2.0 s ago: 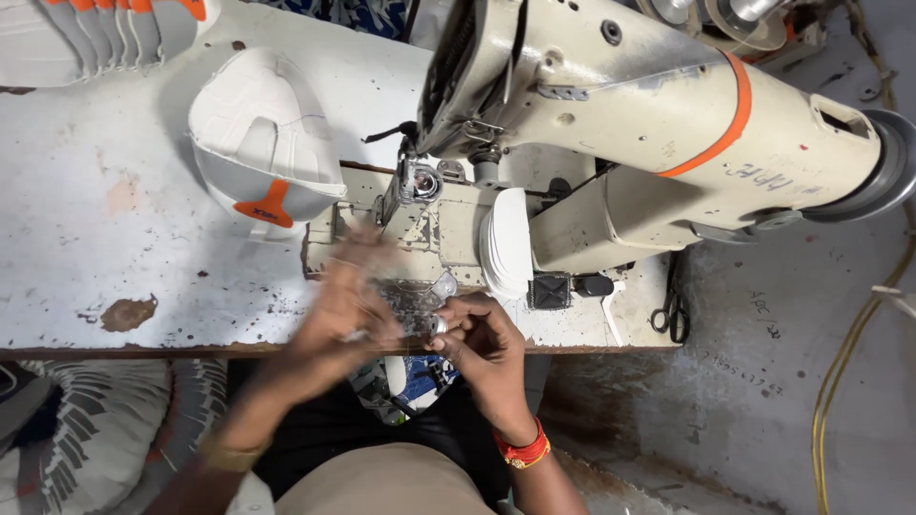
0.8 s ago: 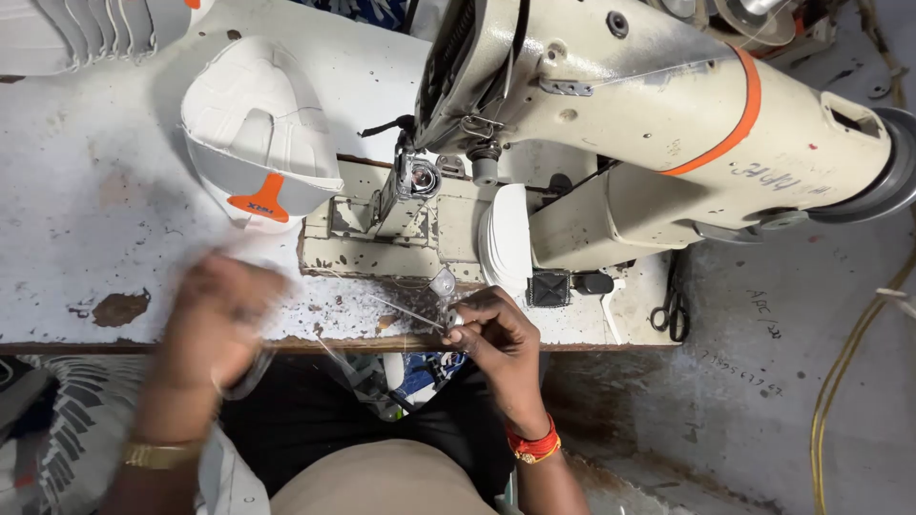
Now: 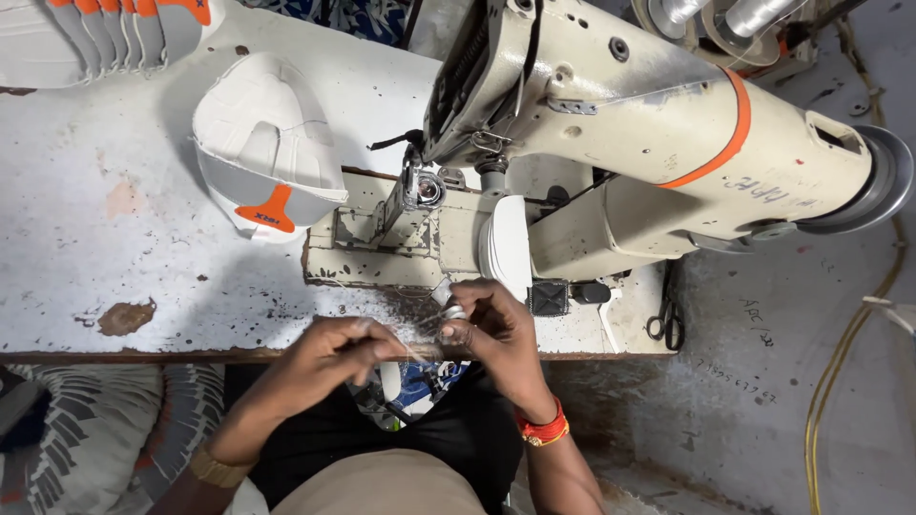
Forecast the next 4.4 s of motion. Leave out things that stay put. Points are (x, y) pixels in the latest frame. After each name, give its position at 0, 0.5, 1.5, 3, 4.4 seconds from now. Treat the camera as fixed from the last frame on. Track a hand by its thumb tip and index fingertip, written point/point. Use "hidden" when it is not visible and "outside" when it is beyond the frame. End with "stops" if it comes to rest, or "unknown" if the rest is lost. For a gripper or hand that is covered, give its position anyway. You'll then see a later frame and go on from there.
small metal thread bobbin: (454, 312) (439, 196) (422, 185) (422, 185) hidden
shiny metal bobbin cover: (442, 290) (442, 290) (442, 290) (442, 290) (431, 190)
left hand: (392, 362)/(404, 353) (360, 302)/(376, 299) (418, 269)/(397, 274) (405, 246)/(386, 258) (314, 297)/(302, 269)
right hand: (447, 327)/(453, 302) (444, 202)/(446, 192) (455, 301)/(442, 301) (381, 379)/(380, 370) (438, 194)/(432, 179)

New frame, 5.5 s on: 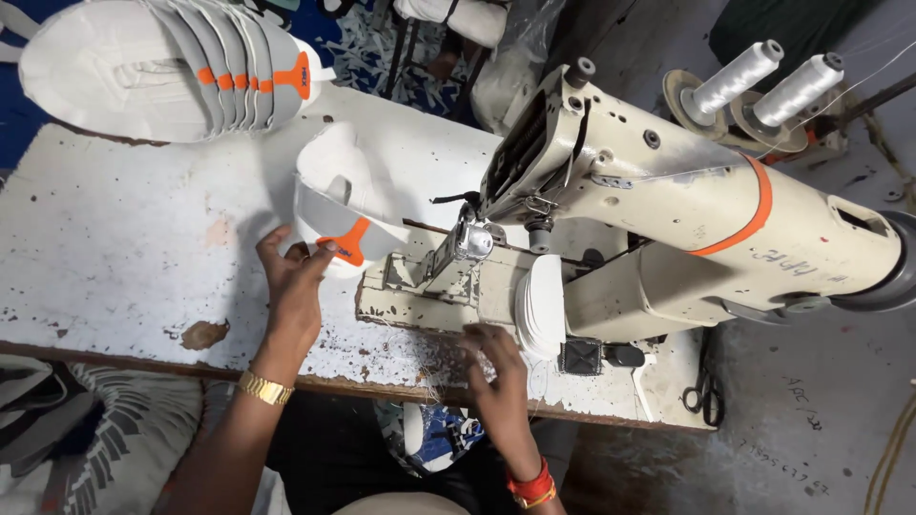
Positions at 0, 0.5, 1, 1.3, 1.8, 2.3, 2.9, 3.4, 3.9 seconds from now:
white, grey and orange shoe upper: (343, 203) (388, 289) (440, 284) (440, 275) (424, 277) (426, 266) (428, 271) (428, 239) (436, 209)
left hand: (330, 251)/(286, 230) (382, 302)/(352, 238) (455, 257)/(453, 224) (461, 245)/(464, 212) (456, 244)/(468, 209) (445, 240)/(444, 197) (431, 314)/(426, 251) (436, 262)/(428, 214) (441, 193)/(422, 133)
right hand: (479, 359)/(469, 334) (406, 320)/(412, 290) (458, 312)/(503, 257) (451, 299)/(484, 244) (436, 300)/(475, 252) (446, 308)/(466, 290) (424, 357)/(431, 350) (437, 311)/(441, 296) (467, 265)/(468, 260)

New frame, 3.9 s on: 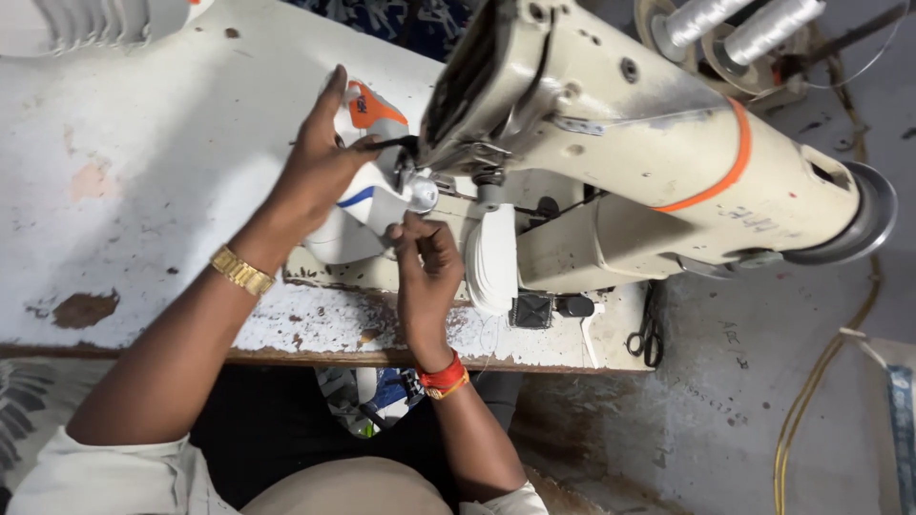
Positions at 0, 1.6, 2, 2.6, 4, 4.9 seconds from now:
white, grey and orange shoe upper: (369, 164) (409, 155) stops
white, grey and orange shoe upper: hidden hidden hidden (173, 219) (284, 269) (334, 281)
white half-oval heel stiffener: hidden hidden (517, 262) (523, 264) (401, 276) (368, 234)
right hand: (410, 230)/(411, 223) (509, 256)/(512, 209) (513, 264)/(529, 235) (533, 264)/(545, 256) (419, 292)/(434, 243) (347, 332)/(364, 262)

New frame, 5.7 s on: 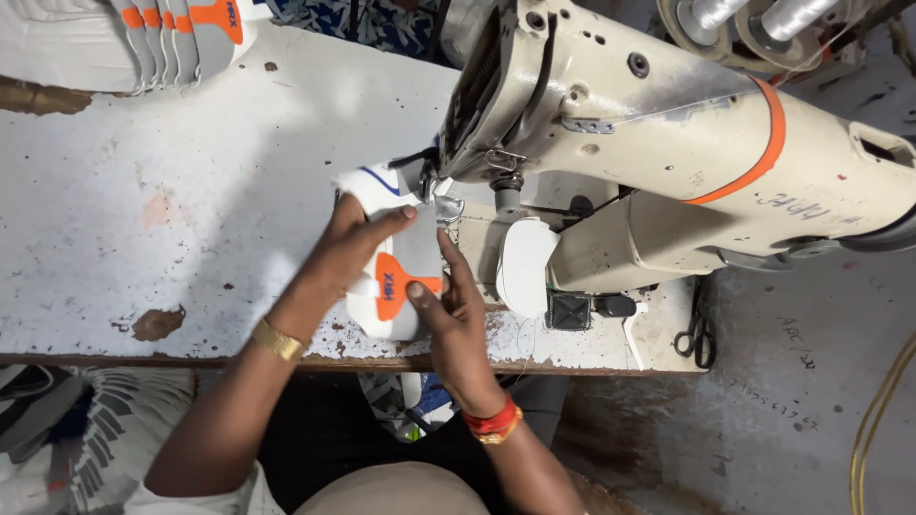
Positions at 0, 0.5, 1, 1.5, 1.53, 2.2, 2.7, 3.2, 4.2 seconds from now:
white, grey and orange shoe upper: (391, 257) (378, 232) (377, 234) (374, 237) (374, 237) (361, 175) (407, 133) (392, 141) (392, 141)
white half-oval heel stiffener: hidden hidden hidden hidden hidden hidden hidden (510, 247) (380, 342)
left hand: (408, 212)/(411, 200) (401, 190)/(415, 164) (394, 203)/(399, 189) (389, 271)/(352, 189) (392, 275)/(368, 199) (381, 180)/(367, 126) (428, 119)/(412, 32) (299, 83)/(259, 33) (212, 179)/(203, 186)
right hand: (408, 291)/(432, 233) (484, 233)/(507, 210) (527, 187)/(550, 164) (400, 327)/(414, 319) (397, 329)/(412, 321) (391, 247)/(405, 219) (472, 259)/(476, 243) (495, 272)/(520, 255) (412, 342)/(420, 306)

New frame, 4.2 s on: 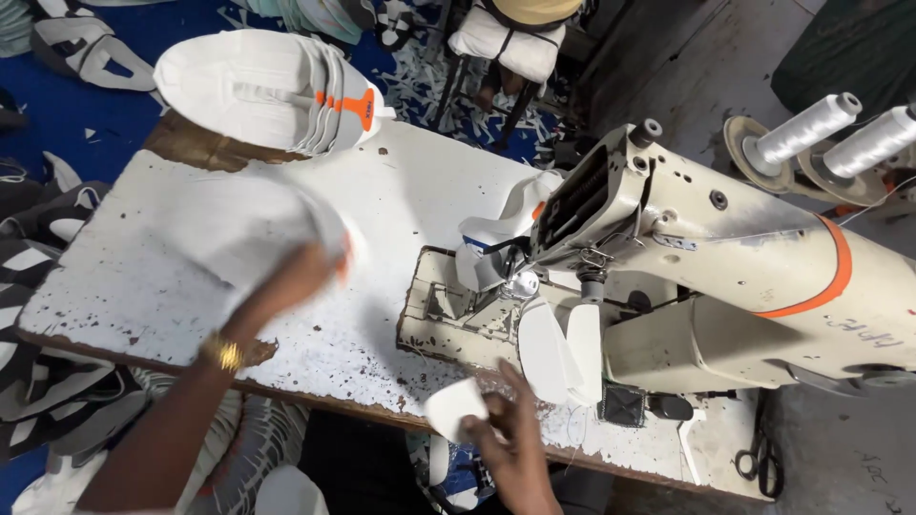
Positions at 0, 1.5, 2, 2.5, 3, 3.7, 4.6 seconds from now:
white, grey and orange shoe upper: (258, 236) (443, 349) (471, 335) (475, 297) (468, 287) (460, 298) (463, 258)
white half-oval heel stiffener: (455, 409) (468, 295) hidden hidden hidden hidden hidden
left hand: (330, 236)/(321, 241) (427, 349)/(435, 319) (480, 311)/(472, 292) (494, 272)/(494, 248) (491, 260)/(502, 240) (457, 328)/(414, 259) (476, 259)/(467, 211)
right hand: (486, 414)/(497, 380) (441, 402)/(463, 325) (484, 384)/(506, 322) (477, 340)/(514, 292) (556, 296)/(567, 272) (468, 376)/(481, 358) (470, 325)/(492, 296)

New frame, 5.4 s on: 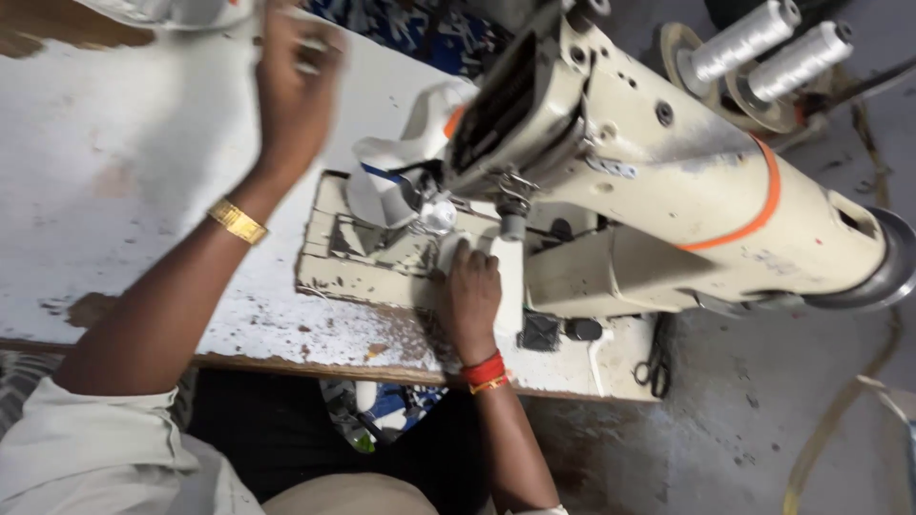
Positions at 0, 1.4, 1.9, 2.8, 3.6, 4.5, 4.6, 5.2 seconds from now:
white, grey and orange shoe upper: hidden (55, 282) (232, 271) (292, 228) (238, 248) (261, 259) (269, 268) (330, 310)
stack of nested shoe uppers: (165, 13) (132, 122) (174, 132) stops
white half-oval heel stiffener: hidden (480, 300) (442, 317) (444, 325) stops
white heel stiffener with handwriting: hidden (494, 285) (492, 282) (479, 274) (515, 272) (512, 272) (513, 281) (369, 286)
stack of white heel stiffeners: (501, 282) (501, 282) (501, 282) (501, 282) (541, 258) (533, 259) (535, 261) (539, 292)
left hand: (344, 52)/outside (78, 141)/(56, 117) (331, 313)/(310, 284) (238, 331)/(210, 299) (175, 270)/(195, 238) (227, 274)/(244, 265) (232, 279)/(244, 263) (312, 312)/(327, 286)
right hand: (447, 275)/(467, 240) (521, 327)/(518, 297) (468, 339)/(470, 295) (498, 293)/(508, 256) (499, 294)/(526, 277) (522, 285)/(538, 273) (528, 297)/(535, 278) (385, 318)/(386, 270)

